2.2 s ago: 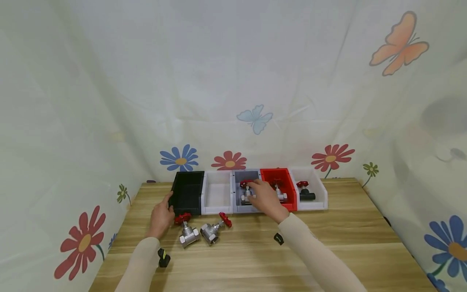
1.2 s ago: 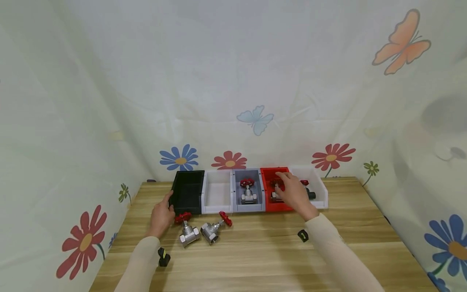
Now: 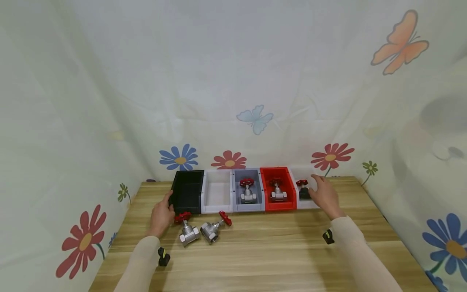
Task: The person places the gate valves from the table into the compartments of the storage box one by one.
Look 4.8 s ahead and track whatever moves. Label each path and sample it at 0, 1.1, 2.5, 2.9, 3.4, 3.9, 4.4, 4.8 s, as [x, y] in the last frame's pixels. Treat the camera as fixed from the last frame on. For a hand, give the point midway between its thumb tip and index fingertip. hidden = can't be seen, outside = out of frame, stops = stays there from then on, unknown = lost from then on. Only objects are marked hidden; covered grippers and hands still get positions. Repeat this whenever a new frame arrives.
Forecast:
left hand: [169, 196] [169, 196] [188, 196] [200, 207] [210, 225] [212, 233] [212, 236] [214, 237]
right hand: [304, 180] [316, 187] stops

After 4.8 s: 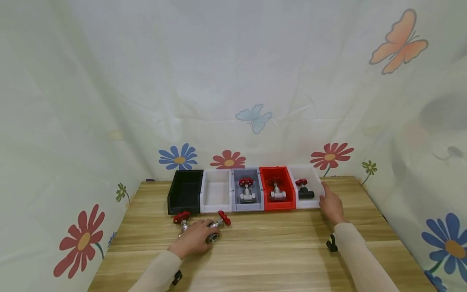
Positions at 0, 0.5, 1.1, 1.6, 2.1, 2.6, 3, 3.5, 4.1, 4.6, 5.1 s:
silver gate valve with red handwheel: [215, 227] [215, 227] [216, 227] [217, 227] [216, 223] [212, 214] [211, 207] [211, 200] [215, 192] stops
left hand: [213, 236] [211, 237] [210, 236] [211, 236] [212, 231] [209, 222] [210, 215] [211, 209] [216, 200] [218, 196] [219, 196]

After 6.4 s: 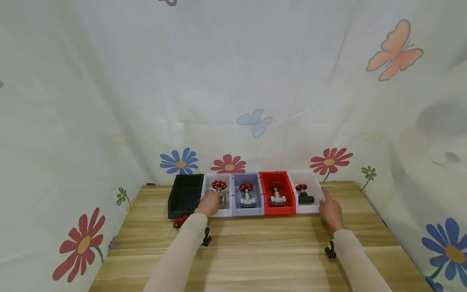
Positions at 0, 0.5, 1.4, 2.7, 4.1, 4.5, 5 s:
left hand: [220, 198] [221, 198] [219, 199] [223, 197] [203, 210] [197, 218] [193, 229]

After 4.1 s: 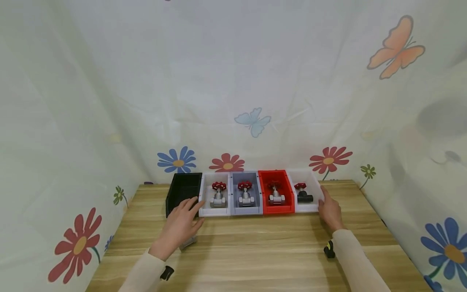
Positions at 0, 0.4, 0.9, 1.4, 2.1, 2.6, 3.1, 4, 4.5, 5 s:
left hand: [201, 209] [195, 218] [191, 229] [188, 234] [192, 235] [192, 234] [190, 234] [188, 236] [187, 236] [183, 230]

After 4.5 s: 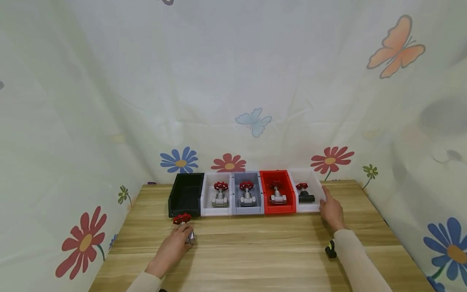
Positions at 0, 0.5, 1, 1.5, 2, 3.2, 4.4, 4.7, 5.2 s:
silver gate valve with red handwheel: [184, 230] [182, 225] [181, 217] [180, 210] [181, 203] [185, 194] stops
left hand: [189, 234] [185, 229] [183, 222] [183, 216] [183, 209] [186, 198] stops

